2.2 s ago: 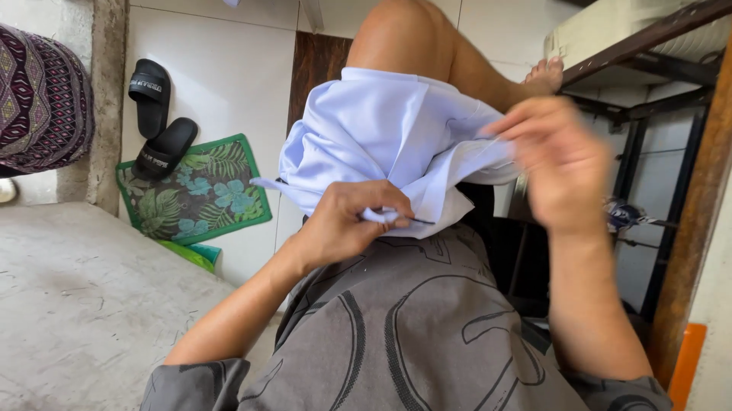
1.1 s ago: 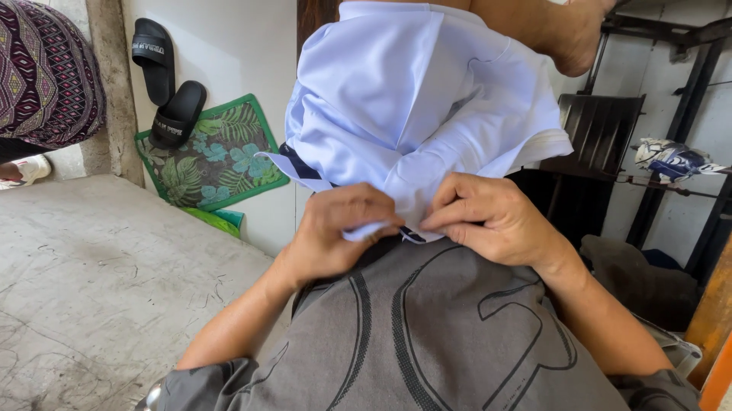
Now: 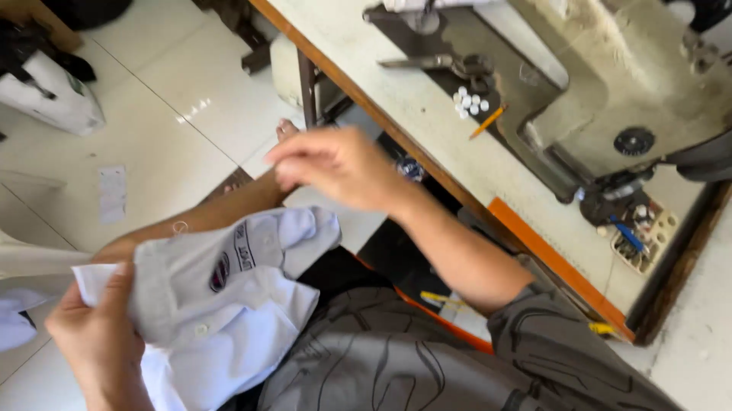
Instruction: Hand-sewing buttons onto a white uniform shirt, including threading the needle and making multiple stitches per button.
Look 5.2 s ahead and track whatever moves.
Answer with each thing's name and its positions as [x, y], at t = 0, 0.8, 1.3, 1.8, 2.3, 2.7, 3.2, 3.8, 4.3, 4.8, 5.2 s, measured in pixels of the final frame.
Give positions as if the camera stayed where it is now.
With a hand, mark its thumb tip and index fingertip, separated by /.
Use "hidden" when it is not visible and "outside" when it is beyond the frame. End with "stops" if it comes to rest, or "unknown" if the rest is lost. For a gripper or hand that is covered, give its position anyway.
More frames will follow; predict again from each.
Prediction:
white uniform shirt: [223, 303] [220, 307] [219, 305] [213, 309] [211, 305] [214, 305] [214, 304] [215, 305] [219, 288] [197, 316] [190, 334]
sewing needle with white thread: hidden hidden [162, 234] [157, 239] [167, 235] [169, 234] [170, 234] [170, 233] [155, 241] [139, 249] [139, 261]
small white button: hidden hidden hidden hidden hidden hidden hidden [465, 72] [376, 129] [271, 198] [171, 263]
small off-white button: hidden hidden hidden hidden [463, 72] [455, 69] [452, 78] [450, 80] [450, 80] hidden hidden
left hand: [124, 263]/[122, 269] [119, 290]/[120, 303] [126, 284]/[131, 290] [137, 282]/[122, 320] [131, 286]/[125, 292] [130, 289]/[125, 299] [131, 288]/[126, 304] [129, 288]/[125, 301] [137, 268]/[134, 285] [120, 289]/[119, 289] [127, 289]/[125, 292]
right hand: [281, 169]/[268, 169] [457, 89]/[453, 79] unknown

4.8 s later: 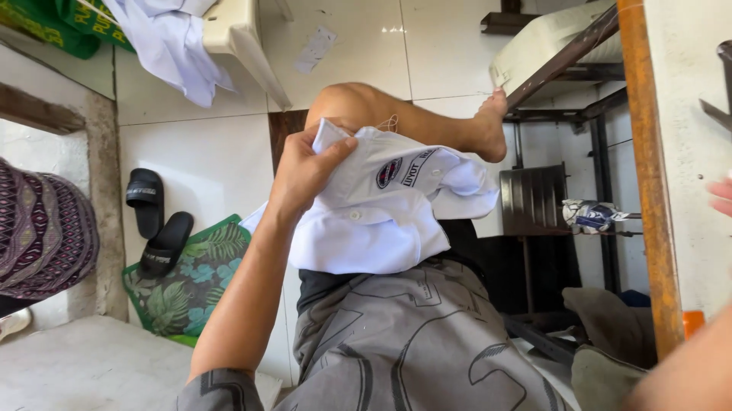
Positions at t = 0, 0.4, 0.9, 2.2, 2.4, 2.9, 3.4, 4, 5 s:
white uniform shirt: [377, 203] [368, 212] [368, 219] [369, 224] [369, 221] [368, 214] stops
sewing needle with white thread: [387, 124] [383, 133] [364, 142] [359, 147] [370, 143] [483, 204] [480, 198] [359, 158] [381, 169]
small white button: [513, 166] [406, 154] [375, 148] [362, 146] [375, 142] [358, 143] [344, 144] [349, 149] [354, 155]
left hand: [354, 141]/[350, 140] [361, 146]/[355, 146] [366, 148]/[360, 149] [365, 156]/[360, 156] [376, 154]/[371, 148] [351, 148]/[348, 150] [343, 147]/[339, 151] [345, 148]/[340, 152] [335, 146]/[334, 151]
right hand: [717, 178]/[705, 175] [413, 156]/[410, 145] [378, 150]/[373, 142] [370, 149]/[367, 152] [380, 151]/[379, 156] [527, 199]/[521, 211] [515, 208]/[510, 205] [367, 164]/[362, 159] [395, 166]/[388, 164]

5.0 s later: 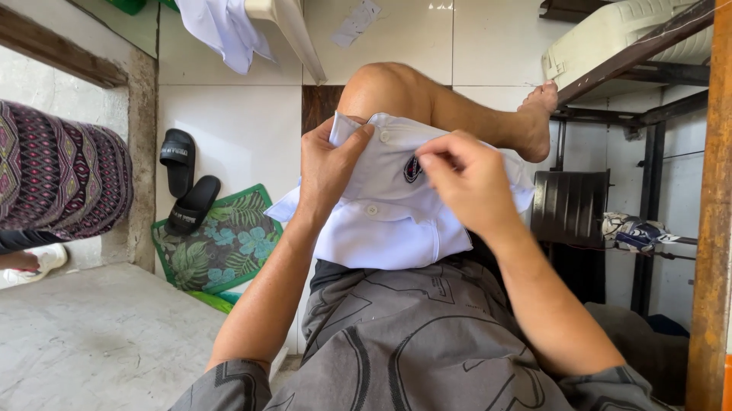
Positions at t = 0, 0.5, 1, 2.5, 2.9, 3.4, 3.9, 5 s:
white uniform shirt: [391, 200] [390, 200] [380, 196] [371, 206] [374, 206] [378, 207] [379, 212] [385, 200]
sewing needle with white thread: [414, 155] [439, 96] outside [368, 150] [370, 146] [369, 142] [379, 151] [583, 110]
small white button: [387, 136] [396, 138] [368, 128] [361, 150] [362, 144] hidden hidden [407, 240]
left hand: [368, 124]/[366, 130] [368, 127]/[369, 135] [359, 137]/[352, 138] [355, 143]/[352, 133] [353, 137]/[352, 129] [354, 145]/[361, 143] [365, 164]/[368, 161] [396, 239]/[396, 239]

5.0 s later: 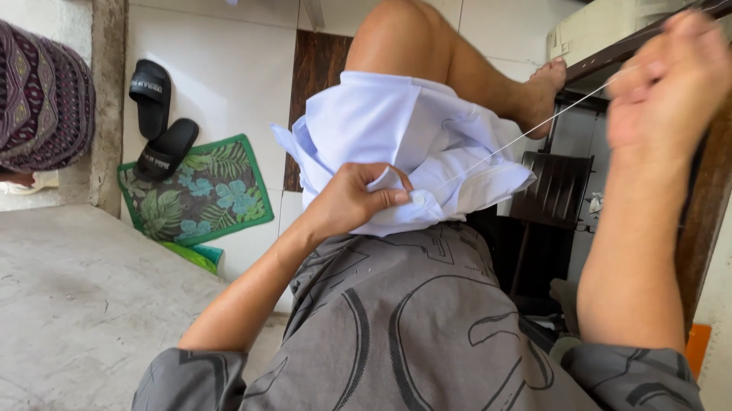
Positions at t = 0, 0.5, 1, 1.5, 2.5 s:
white uniform shirt: [400, 154] [420, 156] [412, 158] [410, 157] [409, 151]
sewing needle with white thread: [612, 80] [410, 243] [404, 245] [403, 244] [410, 215]
small white button: [419, 199] hidden hidden hidden [406, 223]
left hand: [408, 196]/[407, 197] [383, 253]/[398, 254] [375, 246]/[394, 253] [396, 232]/[399, 234] [406, 226]/[406, 215]
right hand: [672, 26]/[662, 34] [426, 230]/[416, 234] [423, 237]/[414, 244] [416, 236]/[410, 241] [418, 225]/[416, 230]

